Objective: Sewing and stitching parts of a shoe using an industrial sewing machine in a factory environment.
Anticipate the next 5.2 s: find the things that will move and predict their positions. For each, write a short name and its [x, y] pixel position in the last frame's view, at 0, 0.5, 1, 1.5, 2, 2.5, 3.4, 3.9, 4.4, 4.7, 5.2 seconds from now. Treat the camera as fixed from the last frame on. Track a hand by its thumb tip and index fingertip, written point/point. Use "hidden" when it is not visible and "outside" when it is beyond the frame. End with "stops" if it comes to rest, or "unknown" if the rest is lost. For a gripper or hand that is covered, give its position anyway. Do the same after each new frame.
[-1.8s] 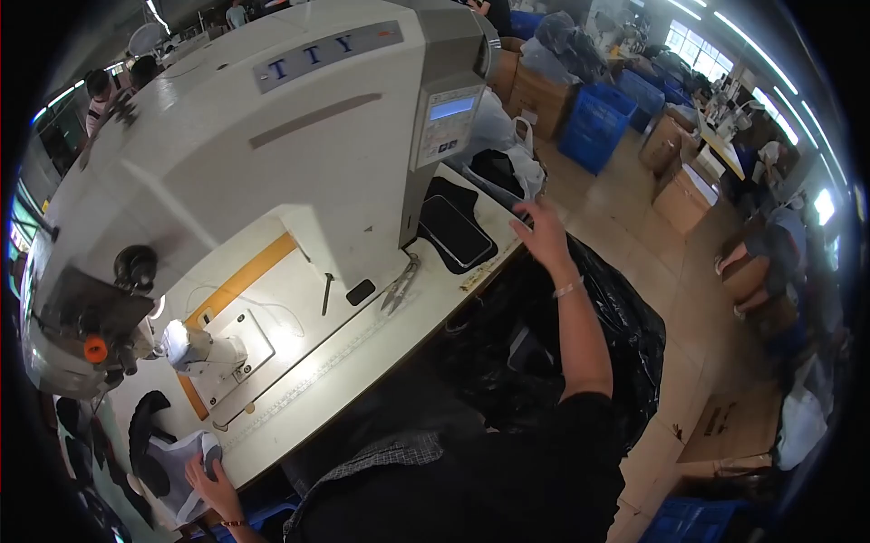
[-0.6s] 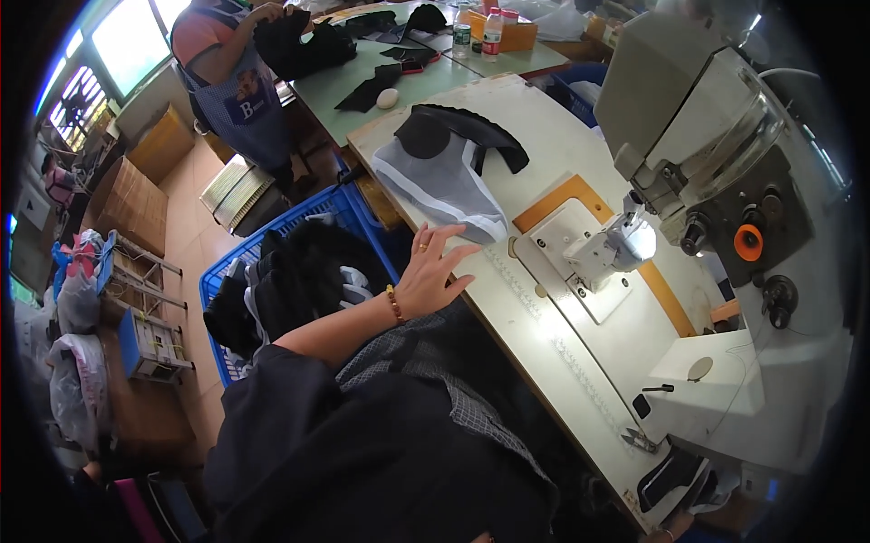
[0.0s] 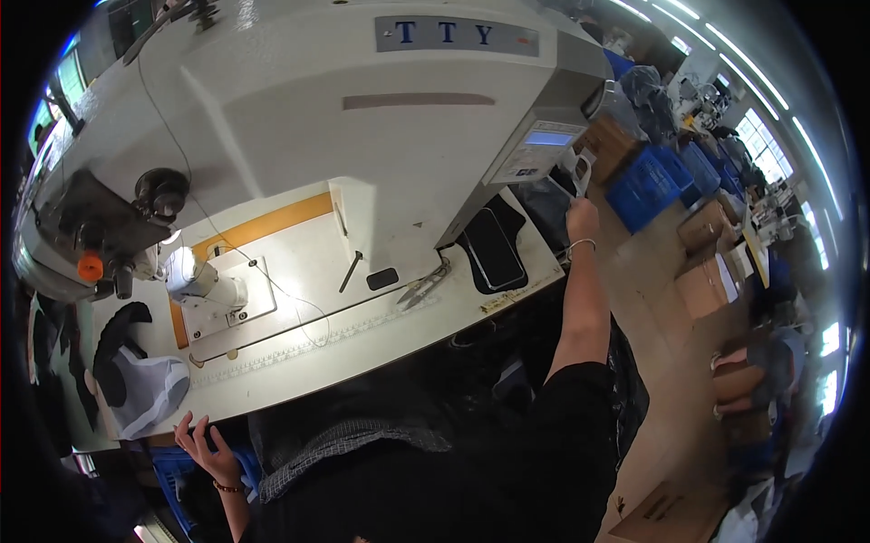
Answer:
translucent plastic bag of black pieces: [548, 204] [541, 206] [543, 206] [545, 207] [550, 203] [542, 206] [533, 207] [557, 193] [628, 197] [623, 305] [512, 411]
left hand: [208, 429]/[203, 420] [222, 412]/[221, 405] [223, 411]/[222, 404] [225, 409]/[222, 402] [223, 412]/[219, 405] [214, 410]/[212, 405] [220, 404]/[219, 398] [244, 391]/[248, 384] [399, 391]/[415, 374] [531, 402]/[555, 305] [493, 388]/[531, 361]
right hand: [572, 199]/[574, 203] [549, 214]/[553, 219] [544, 219]/[558, 190] [545, 215]/[554, 192] [555, 201]/[566, 179] [539, 208]/[542, 184] [545, 215]/[552, 204] [589, 186]/[595, 183] [676, 179]/[684, 175] [669, 288]/[677, 271] [513, 390]/[513, 379]

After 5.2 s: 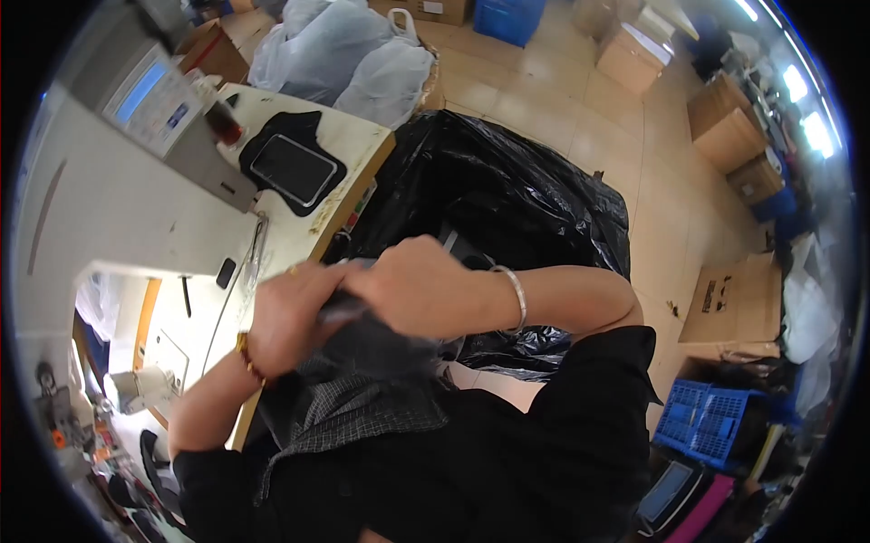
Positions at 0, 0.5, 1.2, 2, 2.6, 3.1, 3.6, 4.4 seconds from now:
translucent plastic bag of black pieces: [370, 333] [369, 324] [408, 241] [431, 266] [421, 268] [414, 265] [431, 264] hidden
stack of black uppers with grey trim: [469, 252] [457, 272] [525, 278] [514, 261] [514, 261] [514, 261] hidden hidden
left hand: [350, 312]/[357, 262] [300, 380]/[301, 355] [333, 260]/[337, 218] [403, 290]/[411, 284] [392, 304]/[400, 295] [348, 382]/[351, 356] [234, 482]/[232, 473] [191, 418]/[198, 387]
right hand: [374, 302]/[369, 288] [434, 247]/[432, 248] [480, 272]/[483, 269] [480, 260]/[480, 255] [446, 267]/[446, 253] [415, 266]/[416, 260] [429, 211]/[435, 215] [227, 456]/[220, 463]

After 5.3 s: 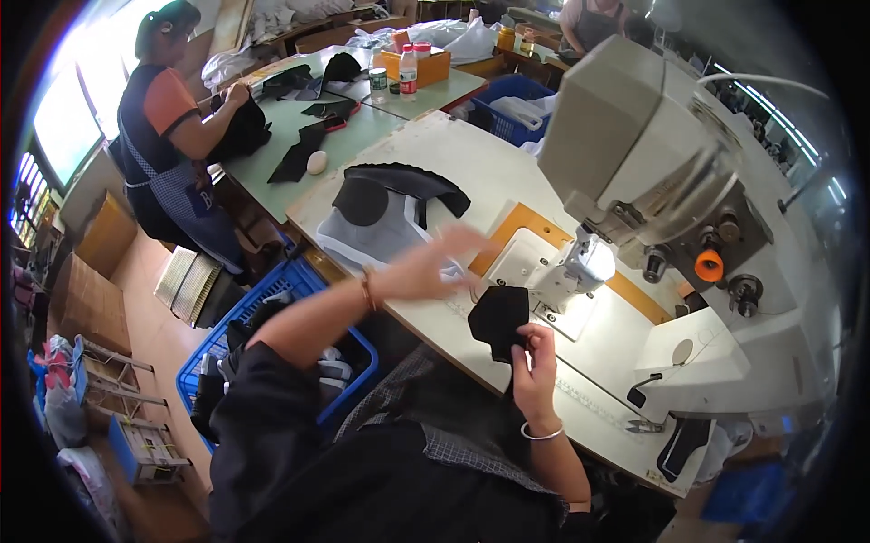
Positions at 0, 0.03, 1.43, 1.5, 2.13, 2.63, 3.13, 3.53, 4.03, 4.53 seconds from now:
grey and black shoe upper: [381, 220] [381, 220] [383, 254] [378, 252] [497, 309] [616, 423] [588, 382] [547, 368] [549, 376] [561, 367]
small black fabric piece with strap: [499, 319] [498, 320] [429, 329] [419, 335] [411, 384] [550, 347] [548, 293] [541, 274] stops
left hand: [482, 291]/[499, 257] [460, 250]/[476, 223] [430, 205]/[432, 194] [430, 195]/[432, 186] [473, 217]/[469, 221] [567, 345]/[583, 339] [553, 286]/[560, 290] [554, 264]/[558, 267] [560, 268]/[565, 256] [554, 271]/[560, 263]
right hand: [509, 350]/[522, 321] [512, 350]/[526, 315] [446, 325]/[452, 322] [436, 334]/[441, 331] [404, 342]/[419, 339] [566, 369]/[573, 352] [553, 317]/[564, 298] [581, 323]/[595, 302] [556, 345]/[567, 316] unknown

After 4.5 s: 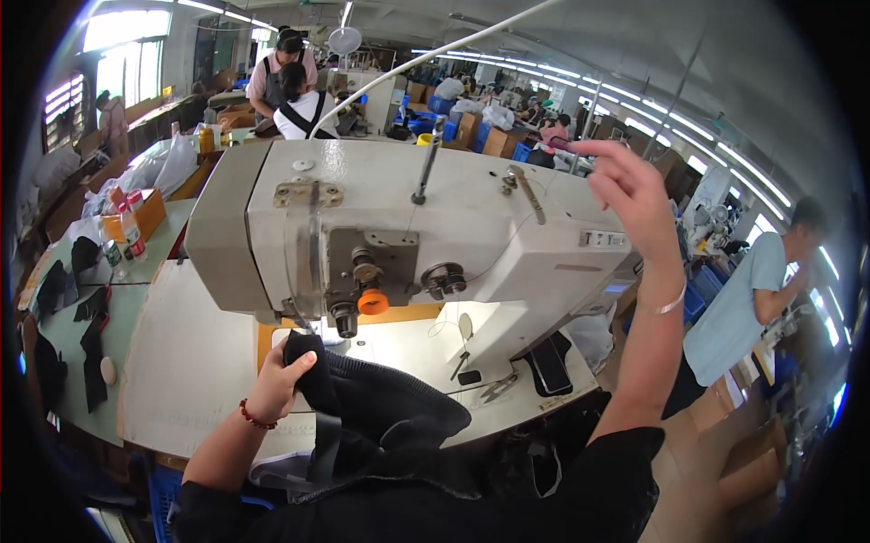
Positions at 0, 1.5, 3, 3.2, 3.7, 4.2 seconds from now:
right hand: [586, 183]/[574, 156] [537, 184]/[552, 225] [573, 146]/[564, 127] [782, 235]/[734, 211] [665, 530]/[694, 515] [637, 493]/[633, 509]

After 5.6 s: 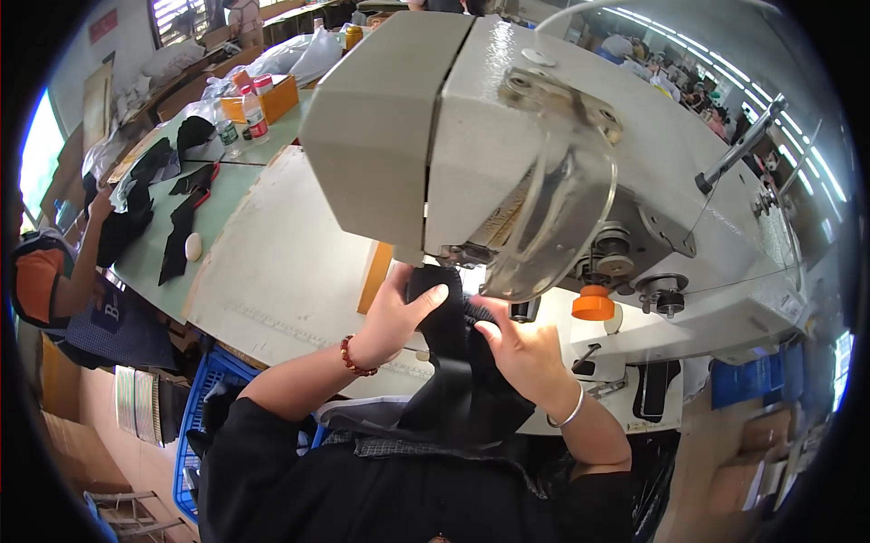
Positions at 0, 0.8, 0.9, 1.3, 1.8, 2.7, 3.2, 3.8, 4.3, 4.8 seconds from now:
grey and black shoe upper: [473, 387] [476, 390] [479, 390] [477, 387] [479, 389] [478, 396] [473, 407] [473, 410] [475, 394] [471, 382]
small black fabric piece with strap: [438, 310] [456, 349] [459, 349] [421, 356] [421, 351] [414, 352] [413, 393] [410, 351] [424, 334] [429, 329]
left hand: [442, 290]/[434, 264] [438, 337]/[466, 318] [435, 338]/[461, 321] [420, 321]/[439, 312] [411, 320]/[443, 304] [407, 310]/[432, 301] [431, 311]/[441, 303] [414, 303]/[432, 299] [422, 293]/[439, 294] [425, 307]/[448, 297]
right hand: [479, 328]/[474, 300] [483, 325]/[478, 306] [483, 323]/[482, 311] [490, 325]/[479, 309] [496, 322]/[495, 317] [479, 333]/[487, 313] [483, 332]/[486, 326] [490, 340]/[484, 321] [480, 351]/[482, 312] [502, 330]/[500, 317]

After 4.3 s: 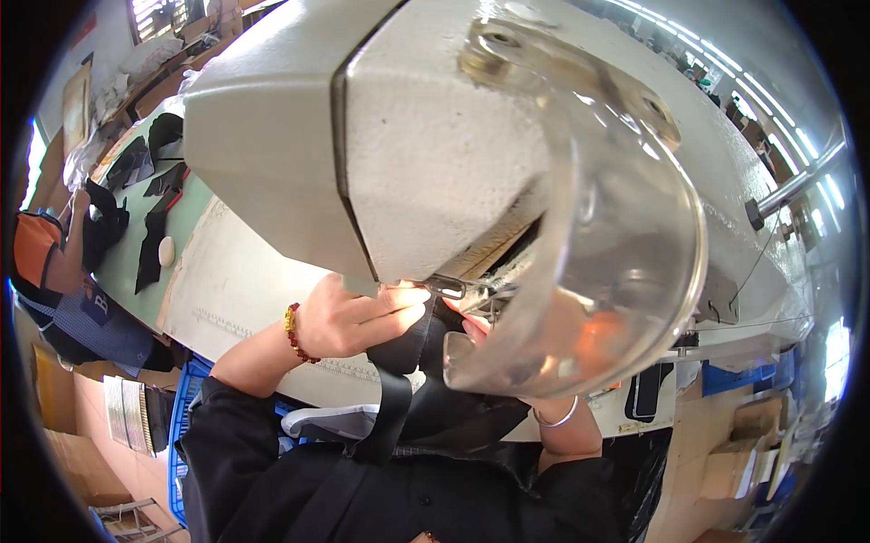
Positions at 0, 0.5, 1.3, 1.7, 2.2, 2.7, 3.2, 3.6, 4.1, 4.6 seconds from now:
grey and black shoe upper: [455, 411] [451, 396] [440, 403] [454, 400] [456, 411] [459, 403] [458, 407] [460, 406] [462, 395] [460, 393]
left hand: [394, 303]/[412, 305] [396, 322]/[421, 312] [389, 314]/[421, 311] [396, 319]/[423, 308] [390, 309]/[421, 303] [398, 317]/[419, 314] [392, 316]/[417, 312] [393, 313]/[418, 308] [395, 315]/[418, 306] [388, 314]/[420, 304]
right hand: [461, 362]/[461, 320] [486, 336]/[483, 318] [480, 337]/[480, 302] [504, 316]/[477, 314] [478, 350]/[474, 328] [466, 349]/[464, 339] [464, 353]/[459, 331] [464, 357]/[463, 344] [472, 338]/[466, 325] [478, 339]/[476, 331]

